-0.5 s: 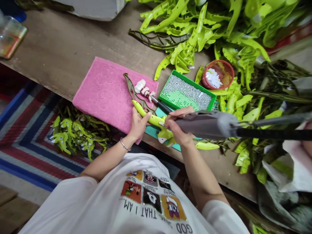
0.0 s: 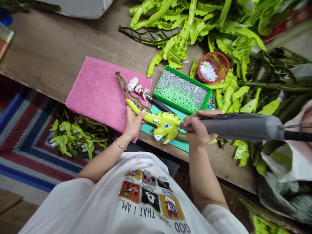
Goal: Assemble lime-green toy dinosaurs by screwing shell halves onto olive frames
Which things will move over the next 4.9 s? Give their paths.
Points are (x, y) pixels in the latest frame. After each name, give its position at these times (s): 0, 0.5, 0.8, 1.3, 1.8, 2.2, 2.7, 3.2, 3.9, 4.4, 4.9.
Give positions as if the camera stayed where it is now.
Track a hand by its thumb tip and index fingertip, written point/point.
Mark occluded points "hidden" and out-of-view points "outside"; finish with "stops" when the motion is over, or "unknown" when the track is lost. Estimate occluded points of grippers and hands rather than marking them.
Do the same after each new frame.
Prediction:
grey electric screwdriver: (236, 126) (239, 127) (240, 155) (195, 144) (246, 93) (222, 88) (254, 96) (232, 145) (248, 97) (225, 89) (271, 121)
assembled lime-green dinosaur toy: (165, 127) (166, 127) (166, 126) (164, 121) (164, 125) (159, 121) (158, 123) (158, 122) (148, 116) (148, 116) (146, 117)
left hand: (146, 110)/(136, 105) (143, 113)/(130, 102) (161, 141)/(156, 126) (158, 134)/(158, 133) (159, 134)/(157, 128) (156, 136)/(154, 118) (166, 133)/(168, 107) (167, 132)/(168, 107) (154, 128)/(156, 102) (159, 130)/(159, 104) (170, 132)/(172, 122)
right hand: (194, 118)/(202, 115) (192, 120)/(197, 115) (183, 140)/(192, 131) (160, 138)/(167, 134) (210, 90)/(208, 91) (197, 84)/(200, 86) (206, 93)/(208, 92) (185, 133)/(193, 130) (212, 90)/(216, 87) (198, 85)/(204, 84) (215, 109)/(223, 103)

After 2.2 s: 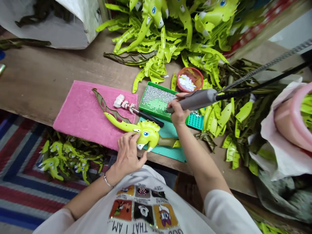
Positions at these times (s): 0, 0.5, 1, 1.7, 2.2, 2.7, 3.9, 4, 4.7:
grey electric screwdriver: (194, 101) (215, 108) (207, 154) (213, 108) (197, 101) (231, 130) (211, 106) (208, 105) (231, 154)
assembled lime-green dinosaur toy: (146, 135) (147, 135) (147, 135) (136, 130) stops
left hand: (145, 149)/(141, 132) (156, 145)/(154, 120) (156, 143)/(154, 120) (144, 141)/(142, 116) (148, 143)/(145, 118) (159, 143)/(160, 133) (160, 143)/(161, 133) (160, 143)/(161, 132) (164, 143)/(161, 133)
right hand: (173, 99)/(177, 99) (178, 108)/(182, 106) (168, 146)/(174, 142) (184, 104)/(189, 100) (175, 99)/(180, 98) (188, 122)/(194, 116) (186, 101)/(190, 100) (184, 102)/(189, 100) (187, 140)/(196, 133)

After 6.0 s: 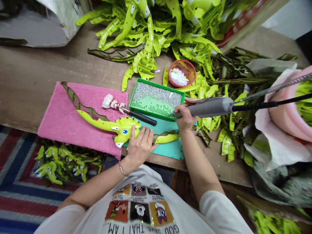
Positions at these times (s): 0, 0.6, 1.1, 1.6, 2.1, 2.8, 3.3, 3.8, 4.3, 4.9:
grey electric screwdriver: (207, 108) (203, 105) (248, 157) (219, 144) (201, 114) (181, 100) (146, 94) stops
assembled lime-green dinosaur toy: (126, 131) (126, 132) (126, 131) (126, 131) (128, 132) (82, 163) (78, 160) (81, 159) (83, 159) (79, 161)
cloth-wrapped hammer with black handle: (129, 112) (129, 112) (129, 112) (129, 112) (129, 112) (129, 112) (129, 112) (126, 115) (88, 152) (109, 131)
left hand: (157, 141)/(153, 130) (159, 145)/(164, 138) (159, 144)/(167, 137) (160, 145)/(167, 138) (120, 135)/(129, 119) (67, 162)/(66, 149) (74, 172)/(60, 159) (79, 173)/(69, 156) (78, 174)/(67, 157) (71, 177)/(64, 158)
right hand: (180, 105)/(182, 106) (177, 103)/(182, 102) (199, 140)/(205, 139) (182, 138)/(187, 137) (174, 117)/(179, 109) (158, 109)/(164, 99) (139, 124)/(152, 115) (130, 122)/(129, 112) (101, 156)/(83, 147) (114, 139)/(107, 126)

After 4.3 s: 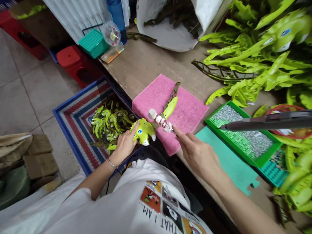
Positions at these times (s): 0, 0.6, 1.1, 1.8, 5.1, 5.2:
assembled lime-green dinosaur toy: (143, 132) (142, 132) (141, 131) (160, 109) hidden hidden
cloth-wrapped hammer with black handle: (173, 132) (195, 127) (195, 113) (201, 118) stops
left hand: (134, 139)/(137, 123) (132, 139)/(136, 123) (133, 138)/(135, 122) (166, 123)/(163, 113) unknown
right hand: (181, 141)/(173, 126) (196, 136)/(193, 122) (197, 121)/(196, 107) (251, 137)/(239, 132) (216, 155)/(212, 153) (199, 145)/(197, 137)

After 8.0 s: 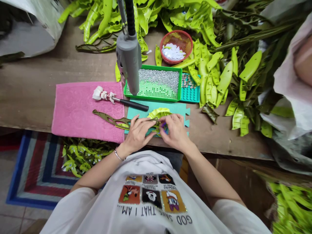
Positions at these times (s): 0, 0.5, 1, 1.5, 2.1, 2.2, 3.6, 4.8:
small flashing LED module: hidden (172, 129) (168, 131) (168, 135) (169, 138) (170, 138) (163, 134) (163, 133)
left hand: (155, 132)/(156, 123) (151, 134)/(161, 129) (151, 136)/(158, 134) (152, 136)/(160, 132) (151, 138)/(158, 135) (151, 138)/(159, 136) (151, 140)/(160, 136) (157, 144)/(162, 134)
right hand: (161, 127)/(158, 123) (171, 131)/(168, 126) (168, 132)/(165, 130) (167, 135)/(163, 132) (165, 137)/(164, 134) (168, 140)/(167, 136) (166, 133)/(170, 135) (166, 133)/(170, 136)

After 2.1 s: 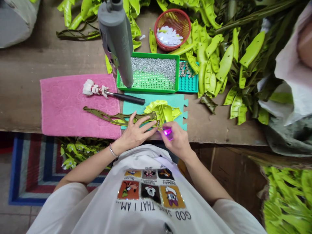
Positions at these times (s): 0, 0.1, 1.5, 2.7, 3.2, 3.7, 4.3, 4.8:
lime-green shell half with olive frame: (147, 116) (147, 117) (148, 116) (146, 116) (145, 118) (146, 118) (135, 120) (132, 121)
small flashing LED module: (167, 131) (168, 132) (161, 127) (160, 126) (161, 126) (161, 126) (161, 126) hidden
lime-green dinosaur face shell half: hidden hidden hidden hidden hidden hidden (182, 116) (165, 112)
left hand: (149, 132)/(156, 129) (149, 133)/(156, 130) (149, 134)/(157, 130) (155, 138)/(160, 128) stops
right hand: (163, 131)/(162, 128) (166, 133)/(165, 129) (164, 127)/(168, 128) (164, 127)/(168, 129) (136, 37)/(140, 32) (125, 3)/(130, 10) (194, 103)/(197, 105) (183, 117)/(180, 108)

